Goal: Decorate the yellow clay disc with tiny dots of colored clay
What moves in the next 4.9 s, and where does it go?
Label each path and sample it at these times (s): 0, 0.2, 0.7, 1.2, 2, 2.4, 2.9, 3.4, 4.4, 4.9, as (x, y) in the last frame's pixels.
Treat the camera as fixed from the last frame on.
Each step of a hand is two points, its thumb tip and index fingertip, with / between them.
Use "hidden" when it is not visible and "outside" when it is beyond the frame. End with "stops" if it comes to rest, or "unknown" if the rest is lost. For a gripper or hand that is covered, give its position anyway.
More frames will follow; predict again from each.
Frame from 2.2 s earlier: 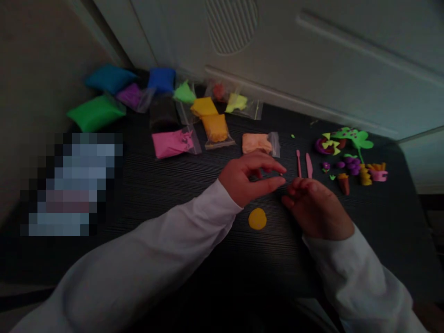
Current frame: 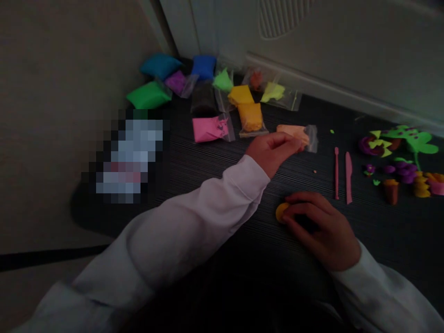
right hand: (288, 220)/(283, 215) (288, 220)/(281, 213) (286, 220)/(281, 213) (291, 220)/(285, 211) (308, 219)/(302, 211) (311, 216)/(305, 208) (295, 223)/(288, 215) (293, 223)/(285, 215) (320, 199)/(322, 187) (336, 174)/(340, 177)

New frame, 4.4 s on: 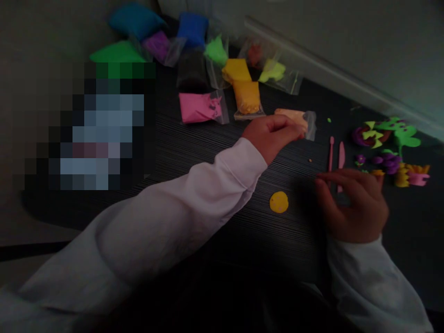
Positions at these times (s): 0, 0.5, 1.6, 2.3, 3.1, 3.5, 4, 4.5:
thin pink sculpting tool: (330, 157) (334, 156) (325, 194) (312, 199) (315, 200) (317, 198) (323, 201) (313, 205)
right hand: (316, 188)/(319, 176) (332, 164)/(335, 168) (294, 200)/(294, 197) (289, 201)/(287, 203) (290, 202)/(287, 201) (291, 201)/(288, 201) (293, 203)/(291, 205) (287, 205)/(285, 209)

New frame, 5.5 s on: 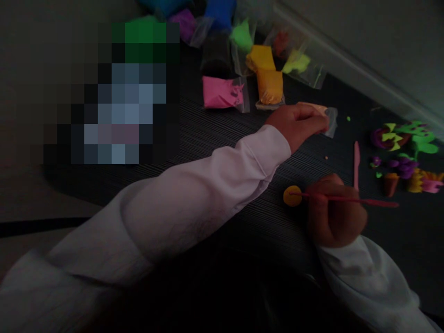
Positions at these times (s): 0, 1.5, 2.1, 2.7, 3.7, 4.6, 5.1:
left hand: (329, 119)/(326, 132) (319, 107)/(313, 117) (323, 147)/(321, 146) (345, 161)/(320, 161) (344, 162)/(323, 159) (341, 146)/(324, 145) (339, 145)/(322, 144)

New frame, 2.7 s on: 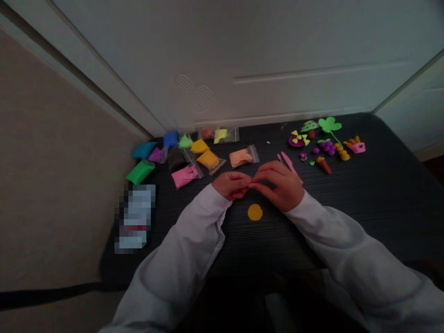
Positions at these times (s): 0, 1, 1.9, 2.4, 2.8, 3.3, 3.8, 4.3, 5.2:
left hand: (254, 181)/(252, 183) (257, 180)/(254, 181) (250, 173)/(249, 173) (249, 172)/(248, 173) (249, 172)/(247, 172) (248, 170)/(246, 170) (245, 168)/(244, 168) stops
right hand: (255, 186)/(254, 181) (261, 185)/(257, 182) (278, 169)/(275, 168) (277, 172)/(272, 177) (274, 181)/(272, 185) (277, 176)/(277, 186) (290, 175)/(287, 182) (290, 175)/(288, 183) (286, 177)/(287, 182)

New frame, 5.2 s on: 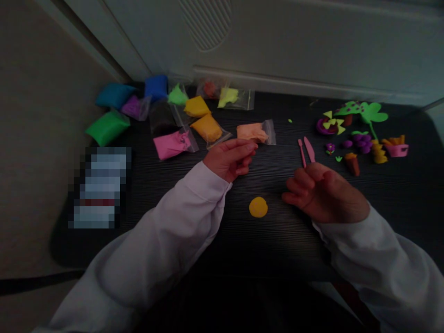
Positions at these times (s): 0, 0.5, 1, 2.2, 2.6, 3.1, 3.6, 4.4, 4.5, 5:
tiny brown clay dot: hidden hidden hidden hidden (274, 193) (274, 190) (276, 193) (269, 201) (269, 201) (265, 205)
right hand: (325, 177)/(321, 183) (330, 172)/(323, 185) (329, 169)/(324, 187) (278, 200)/(272, 190) (288, 209)/(276, 193) (286, 207)/(277, 192) (288, 201)/(281, 190) (278, 206)/(272, 199) (277, 207)/(271, 200) (274, 212)/(268, 205)

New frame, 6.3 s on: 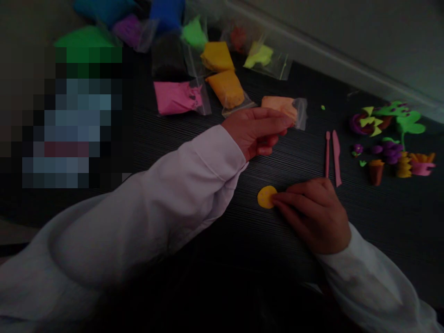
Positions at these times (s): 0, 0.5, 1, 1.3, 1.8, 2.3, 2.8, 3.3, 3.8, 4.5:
thin pink sculpting tool: (327, 154) (327, 154) (327, 154) (327, 154) (327, 154) (327, 154) (327, 154) (327, 158) (362, 155) (331, 204)
left hand: (289, 112)/(286, 120) (292, 119)/(290, 125) (290, 120)/(289, 124) (290, 119)/(289, 125) (293, 119)/(289, 126) (291, 120)/(289, 125) (292, 119)/(290, 124) (290, 117)/(290, 123) (292, 120)/(291, 124) (297, 121)/(293, 123)
right hand: (281, 205)/(274, 197) (285, 206)/(278, 196) (285, 211)/(279, 201) (286, 211)/(281, 199) (286, 209)/(279, 196) (288, 208)/(276, 189) (289, 204)/(273, 186) (331, 166)/(337, 164) (353, 167)/(370, 150) (295, 205)/(291, 201)

